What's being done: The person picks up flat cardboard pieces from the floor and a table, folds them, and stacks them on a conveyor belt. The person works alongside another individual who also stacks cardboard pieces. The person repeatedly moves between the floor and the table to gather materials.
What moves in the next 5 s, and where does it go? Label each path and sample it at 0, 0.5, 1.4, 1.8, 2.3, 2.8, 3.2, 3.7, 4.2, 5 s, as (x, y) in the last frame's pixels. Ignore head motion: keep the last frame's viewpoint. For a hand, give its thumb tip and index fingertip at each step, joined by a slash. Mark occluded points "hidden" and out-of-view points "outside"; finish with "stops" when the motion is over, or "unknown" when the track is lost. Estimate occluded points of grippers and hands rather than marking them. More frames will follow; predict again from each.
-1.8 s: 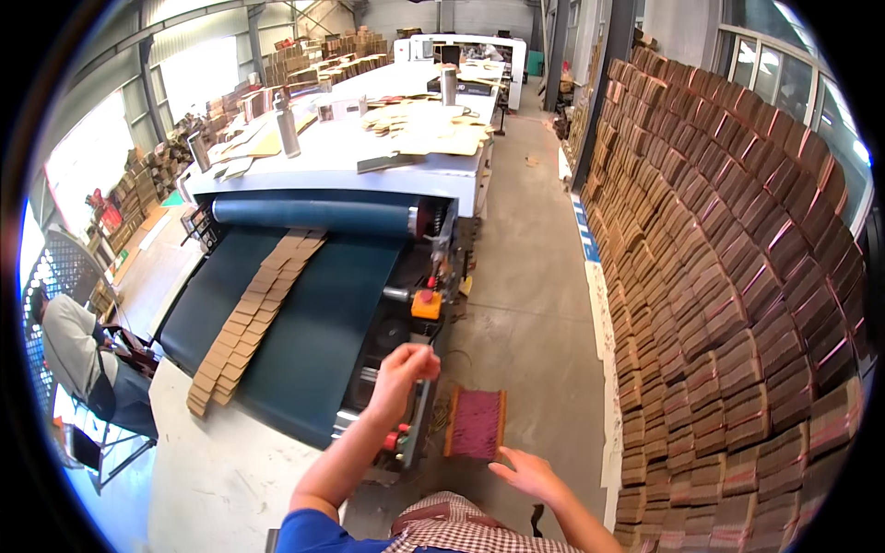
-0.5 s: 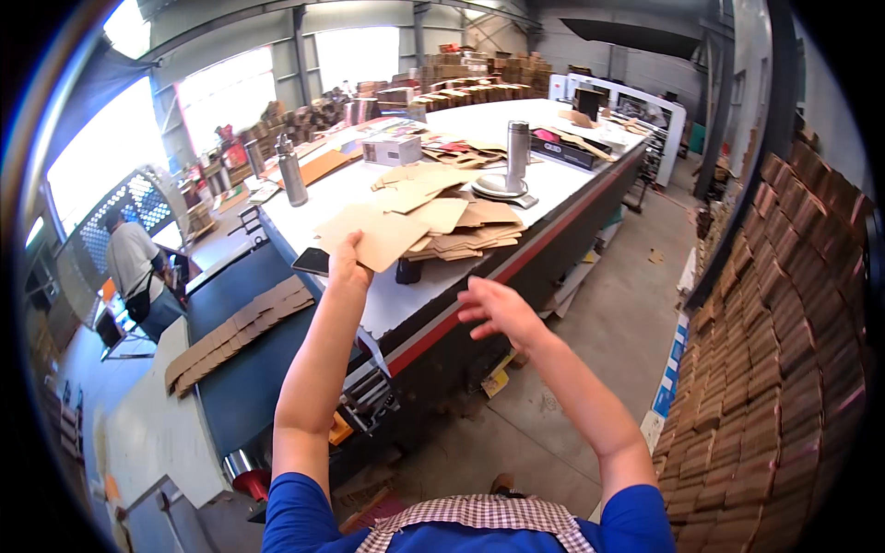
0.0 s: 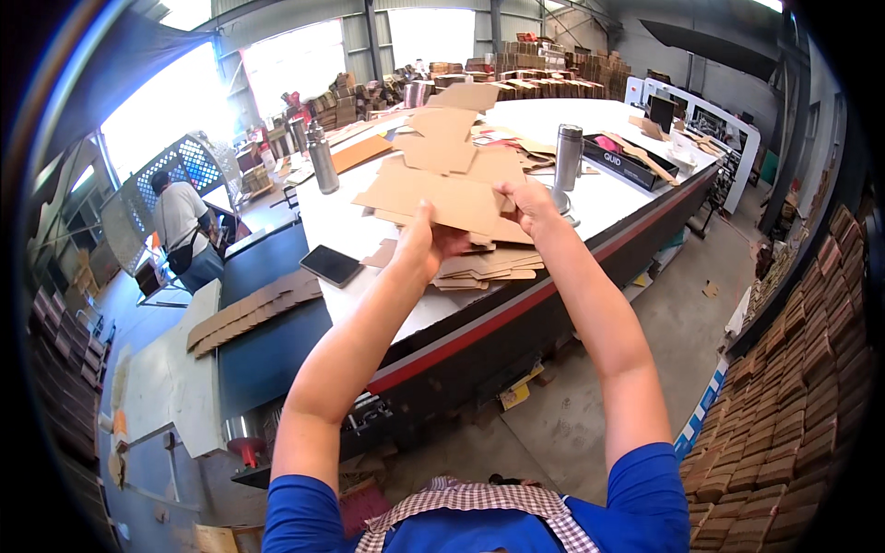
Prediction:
stack of flat die-cut cardboard blanks: (445, 187) (466, 201) (459, 209) (464, 213) (461, 235) (458, 226) (470, 216) (465, 191) (490, 202) (490, 206)
left hand: (432, 202)/(446, 205) (413, 208)/(407, 225) (428, 204)/(421, 207) (421, 200)/(421, 215) (406, 230)/(389, 244) (420, 220)/(424, 228) (420, 220)/(430, 230) (431, 193)/(424, 132) (451, 194)/(462, 159) (469, 202)/(467, 159)
right hand: (495, 182)/(495, 174) (520, 184)/(519, 181) (512, 211)/(524, 215) (519, 205)/(527, 213) (528, 238)/(539, 243) (513, 234)/(511, 240) (521, 204)/(514, 205) (520, 167)/(500, 133) (593, 181)/(578, 155) (544, 210)/(560, 191)

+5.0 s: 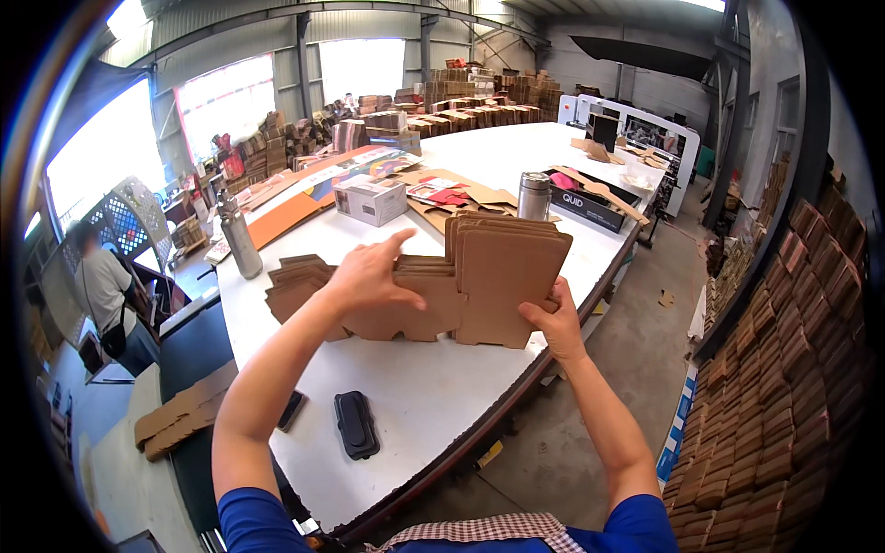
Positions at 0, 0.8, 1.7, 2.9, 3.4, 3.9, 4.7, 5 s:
stack of flat die-cut cardboard blanks: (442, 288) (442, 300) (421, 323) (429, 273) (429, 273) hidden hidden hidden
left hand: (422, 304)/(412, 241) (417, 316)/(385, 279) (356, 324)/(388, 308) outside unknown
right hand: (521, 305)/(536, 272) (508, 341)/(517, 319) (528, 343)/(499, 328) outside outside outside outside unknown

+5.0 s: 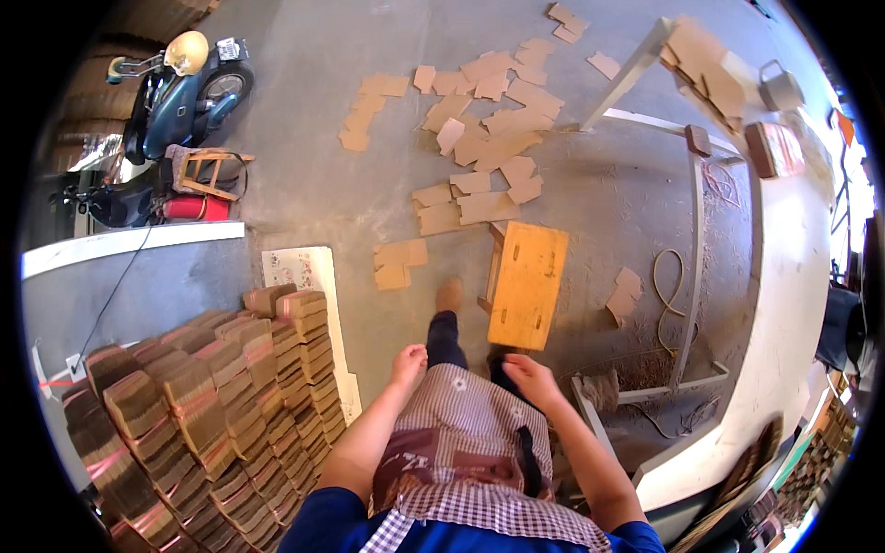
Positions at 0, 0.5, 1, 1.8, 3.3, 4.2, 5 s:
brown cardboard box blank: (463, 206) (463, 206) (470, 206) (456, 203) (459, 155) (715, 441) (764, 386)
left hand: (424, 349)/(424, 347) (425, 236)/(414, 221) (424, 214)/(424, 195) (419, 233)/(421, 211) (394, 192)/(401, 162) (655, 431)/(688, 412) (742, 368)/(753, 367)
right hand: (507, 367)/(509, 360) (464, 232)/(470, 241) (485, 215)/(490, 227) (463, 234)/(462, 238) (464, 247)/(507, 224) (666, 445)/(698, 430) (724, 381)/(747, 377)

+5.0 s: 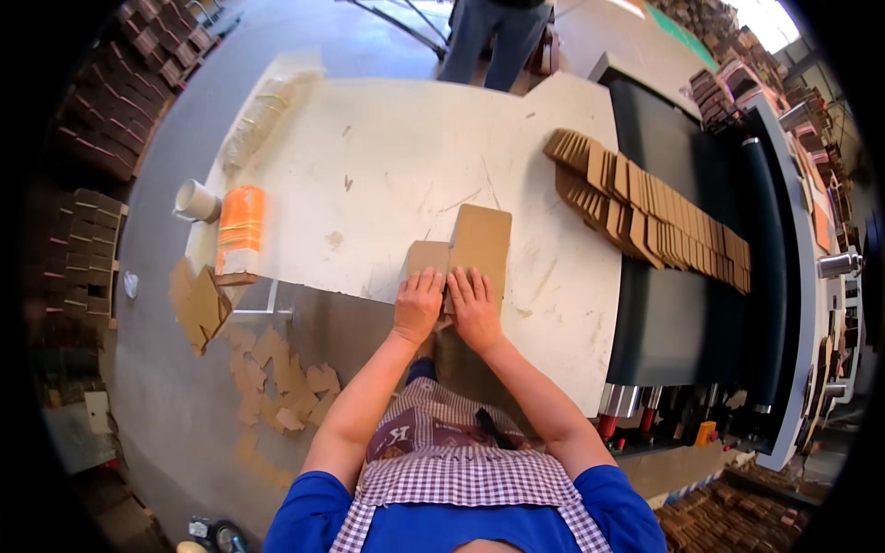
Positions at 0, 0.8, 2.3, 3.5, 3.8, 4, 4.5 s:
brown cardboard box blank: (463, 256) (468, 258) (476, 260) (818, 382) (829, 394) (828, 380) (828, 380)
left hand: (437, 290)/(438, 273) (435, 266)/(434, 256) (426, 266)/(429, 251) (502, 260)/(501, 267) (519, 236)/(510, 235) (536, 213)/(526, 214) (563, 222)/(559, 213)
right hand: (453, 308)/(453, 276) (441, 318)/(450, 281) (443, 314)/(463, 274) (803, 409)/(801, 401) (826, 391)/(821, 384) (751, 298)/(746, 298) (703, 265)/(709, 268)

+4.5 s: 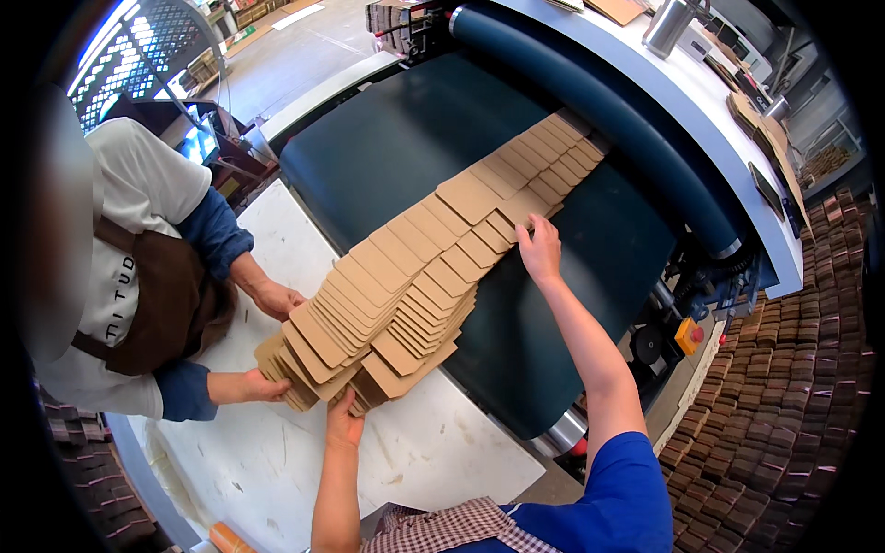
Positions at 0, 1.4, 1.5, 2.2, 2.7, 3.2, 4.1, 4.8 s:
brown cardboard box blank: hidden hidden hidden hidden (414, 546) (414, 546) (414, 546) outside
row of overlapping folded cartons: (422, 270) (531, 185) (530, 186) (212, 488) stops
left hand: (348, 389)/(344, 373) (462, 279)/(464, 271) (461, 285)/(465, 277) (426, 472)/(425, 456) (434, 550)/(432, 546) (496, 546)/(498, 544) (484, 541)/(486, 543) outside
right hand: (518, 228)/(531, 216) (572, 209)/(591, 195) (571, 217)/(589, 201) (444, 409)/(435, 394) (393, 485)/(372, 481) (385, 486)/(366, 481) (423, 552)/(408, 543) outside/(409, 545)

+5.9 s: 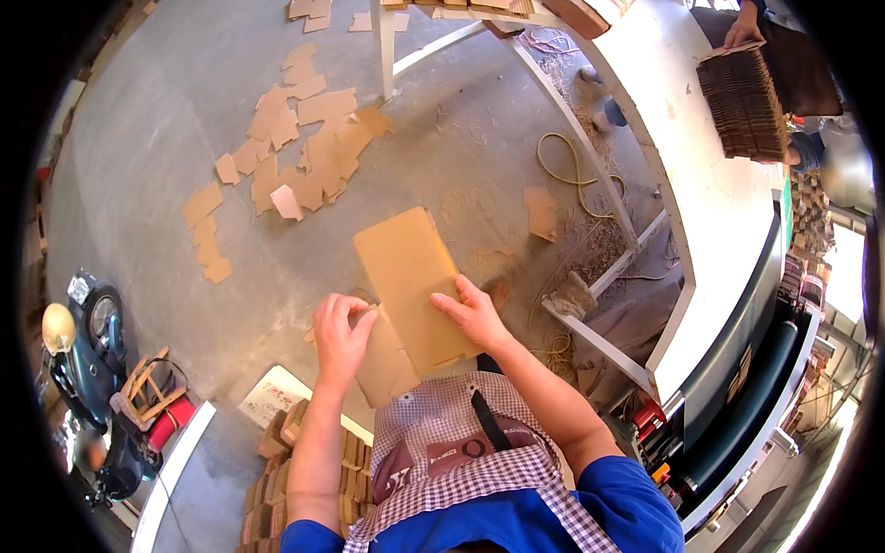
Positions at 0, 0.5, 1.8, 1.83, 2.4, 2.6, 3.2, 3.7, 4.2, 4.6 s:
brown cardboard box blank: (408, 304) (388, 297) (333, 342) (336, 350) (393, 414) (381, 392) (112, 241) hidden hidden hidden
left hand: (374, 318)/(362, 307) (378, 322)/(370, 325) (345, 387)/(342, 359) (344, 390)/(338, 361) (339, 414)/(336, 391) (330, 400)/(326, 378) (141, 269)/(143, 260) (558, 324)/(553, 314) (678, 335)/(674, 331) (696, 272)/(690, 272)
right hand: (436, 296)/(438, 285) (456, 323)/(470, 273) (465, 346)/(457, 299) (467, 352)/(462, 293) (526, 431)/(539, 435) (510, 403)/(518, 399) (567, 348)/(557, 326) (657, 341)/(674, 330) (656, 336)/(674, 324) (665, 329)/(672, 324)

